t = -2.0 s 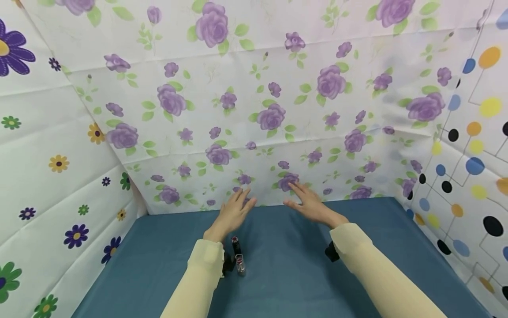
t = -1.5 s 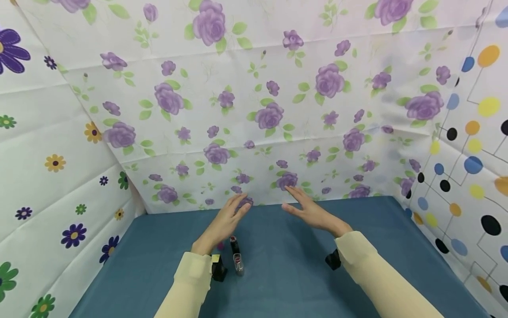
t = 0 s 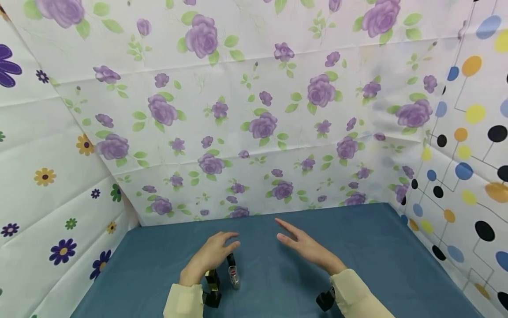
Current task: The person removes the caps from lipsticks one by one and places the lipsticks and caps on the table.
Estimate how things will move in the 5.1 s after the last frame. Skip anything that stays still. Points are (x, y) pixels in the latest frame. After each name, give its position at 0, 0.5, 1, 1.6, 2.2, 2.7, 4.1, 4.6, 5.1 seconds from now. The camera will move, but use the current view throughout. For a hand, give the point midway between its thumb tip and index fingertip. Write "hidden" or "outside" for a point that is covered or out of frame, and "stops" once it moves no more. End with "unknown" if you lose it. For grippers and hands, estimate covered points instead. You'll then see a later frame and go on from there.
round black lipstick: (232, 262) (232, 262) (232, 263) (237, 257) (253, 251) (259, 255) (273, 247) (278, 251) (281, 253)
round black lipstick cap: (230, 256) (230, 256) (230, 252) (235, 248) (250, 245) (258, 247) (270, 238) (274, 241) (278, 242)
left hand: (238, 238) (236, 246) (234, 251) (237, 243) (250, 237) (260, 232) (274, 223) (277, 225) (279, 226)
right hand: (273, 224) (269, 230) (266, 235) (261, 235) (253, 243) (253, 246) (267, 241) (271, 244) (274, 246)

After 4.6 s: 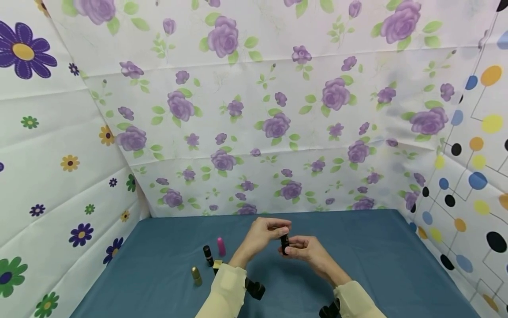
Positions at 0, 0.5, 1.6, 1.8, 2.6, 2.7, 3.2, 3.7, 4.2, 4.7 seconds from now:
round black lipstick: (286, 249) (289, 251) (293, 247) (303, 240) (330, 233) (332, 233) (336, 238) (337, 241) stops
round black lipstick cap: (284, 239) (287, 240) (280, 228) (285, 230) (313, 244) (313, 244) (319, 245) (322, 243) stops
left hand: (286, 224) (288, 225) (279, 214) (286, 216) (313, 233) (313, 233) (318, 235) (324, 238) stops
right hand: (279, 242) (282, 244) (288, 247) (297, 241) (323, 234) (325, 235) (329, 237) (331, 241) stops

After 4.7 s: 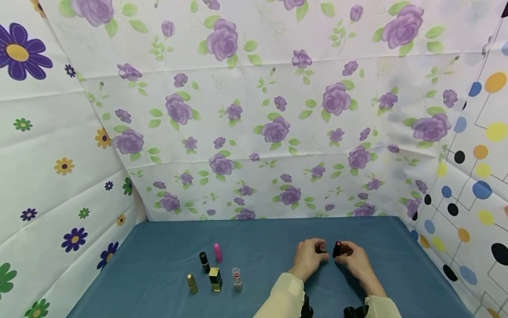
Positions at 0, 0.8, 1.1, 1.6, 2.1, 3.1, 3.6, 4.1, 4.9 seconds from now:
left hand: (323, 245) (310, 228) (296, 222) (281, 228) (267, 235) (249, 252) (245, 266) (244, 272) (246, 274)
right hand: (332, 248) (334, 228) (326, 224) (308, 231) (309, 230) (279, 251) (269, 257) (264, 262) (258, 266)

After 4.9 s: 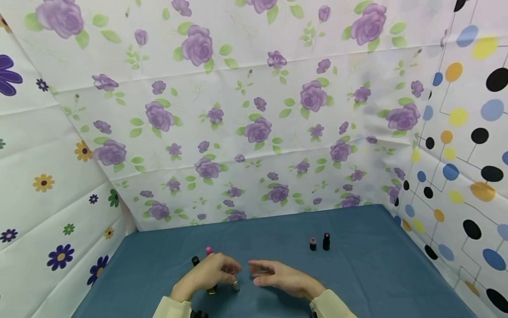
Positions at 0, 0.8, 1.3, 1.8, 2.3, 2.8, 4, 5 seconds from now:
silver lipstick: (236, 287) (250, 279) (257, 265) (262, 257) (260, 259) (270, 250) (284, 240) (285, 244)
clear lipstick cap: (233, 278) (246, 269) (255, 256) (261, 248) (253, 238) (257, 241) (279, 239) (277, 245)
left hand: (238, 273) (250, 261) (258, 239) (262, 229) (252, 221) (255, 223) (276, 235) (277, 240)
right hand: (250, 264) (246, 273) (250, 262) (256, 251) (257, 258) (266, 250) (280, 242) (280, 247)

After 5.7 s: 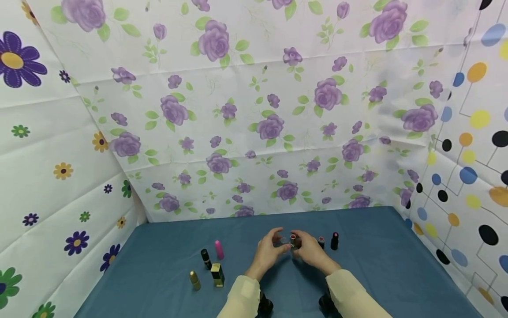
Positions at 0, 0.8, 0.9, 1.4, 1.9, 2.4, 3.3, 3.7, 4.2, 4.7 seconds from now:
left hand: (283, 234) (277, 234) (276, 234) (274, 232) (269, 232) (254, 238) (231, 253) (227, 265) (221, 271) (225, 271)
right hand: (290, 240) (284, 230) (283, 231) (282, 234) (273, 241) (261, 253) (244, 259) (239, 263) (237, 265) (234, 266)

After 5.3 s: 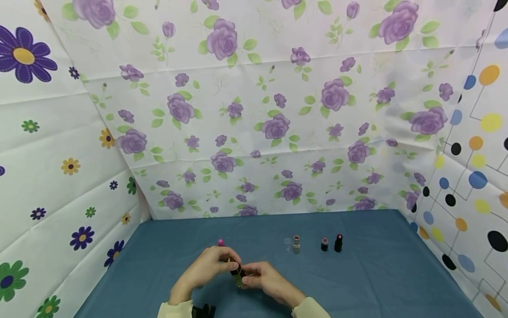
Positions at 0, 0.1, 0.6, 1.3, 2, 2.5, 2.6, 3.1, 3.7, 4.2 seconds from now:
square black and gold lipstick: (240, 281) (241, 282) (248, 276) (248, 269) (258, 262) (262, 255) (262, 255) (265, 257) (269, 242) (265, 240)
square black and gold lipstick cap: (235, 269) (237, 270) (246, 262) (247, 256) (254, 248) (259, 241) (259, 241) (244, 225) (252, 238) (253, 242)
left hand: (238, 261) (240, 260) (246, 250) (247, 242) (253, 234) (258, 229) (258, 229) (243, 215) (253, 229) (253, 233)
right hand: (237, 270) (237, 271) (242, 266) (243, 261) (252, 256) (256, 250) (257, 250) (260, 257) (264, 242) (261, 240)

